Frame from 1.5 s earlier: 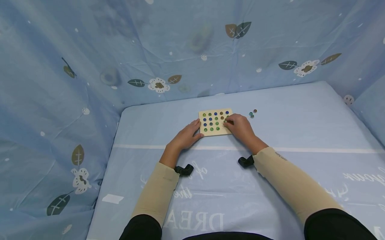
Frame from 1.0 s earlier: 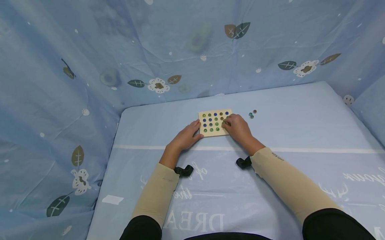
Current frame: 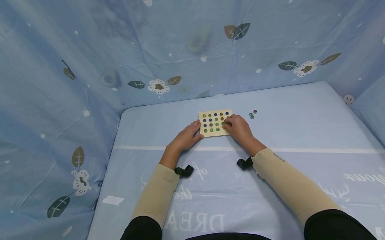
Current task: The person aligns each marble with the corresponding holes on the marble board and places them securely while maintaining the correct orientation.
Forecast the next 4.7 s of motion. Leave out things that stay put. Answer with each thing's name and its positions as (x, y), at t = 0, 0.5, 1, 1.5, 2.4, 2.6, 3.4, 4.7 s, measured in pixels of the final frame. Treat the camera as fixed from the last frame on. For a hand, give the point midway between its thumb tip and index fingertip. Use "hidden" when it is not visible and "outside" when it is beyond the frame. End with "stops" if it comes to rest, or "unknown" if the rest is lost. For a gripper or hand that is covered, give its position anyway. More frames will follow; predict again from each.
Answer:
right hand: (222, 124) (224, 123) (235, 117) (249, 115) (251, 118) stops

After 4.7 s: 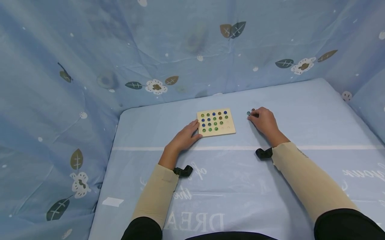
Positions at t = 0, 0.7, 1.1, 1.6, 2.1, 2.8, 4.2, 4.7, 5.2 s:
brownish-green glass marble: (250, 115) (233, 119) (227, 123) (223, 127) stops
right hand: (249, 117) (232, 119) (224, 125) (221, 128) (220, 128) (220, 128) (229, 119) (245, 109) (253, 109)

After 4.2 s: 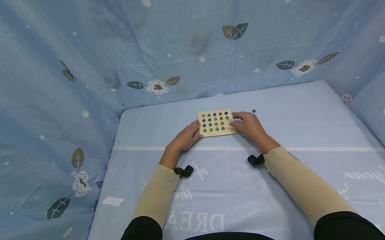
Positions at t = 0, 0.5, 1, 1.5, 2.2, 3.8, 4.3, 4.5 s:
green glass marble: (249, 114) (249, 114) (249, 114) (249, 114) (250, 114) (242, 112) (234, 116) (232, 119)
right hand: (230, 119) (246, 109) (254, 110) (249, 113) (248, 115) (241, 112) (234, 117) (231, 119)

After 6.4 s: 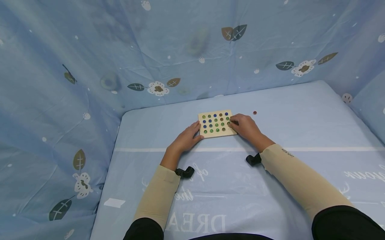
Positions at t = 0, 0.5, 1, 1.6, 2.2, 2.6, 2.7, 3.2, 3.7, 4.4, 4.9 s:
dark red glass marble: (254, 113) (254, 113) (254, 113) (254, 113) (254, 113) (254, 113) (254, 113) (254, 113) (253, 113) (253, 113) (241, 118)
right hand: (228, 122) (227, 123) (228, 122) (235, 117) (250, 111) (253, 113) (253, 113) (253, 114) (253, 115) (252, 115) (240, 119)

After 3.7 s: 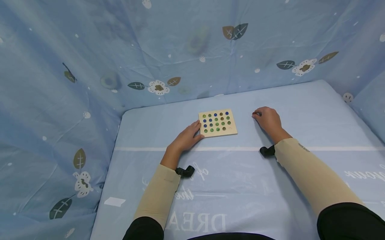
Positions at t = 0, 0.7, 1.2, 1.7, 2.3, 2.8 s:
dark red glass marble: (254, 113) (253, 113) (241, 118) (232, 125) (230, 127) hidden
right hand: (253, 114) (252, 114) (240, 118) (231, 126) (228, 128) unknown

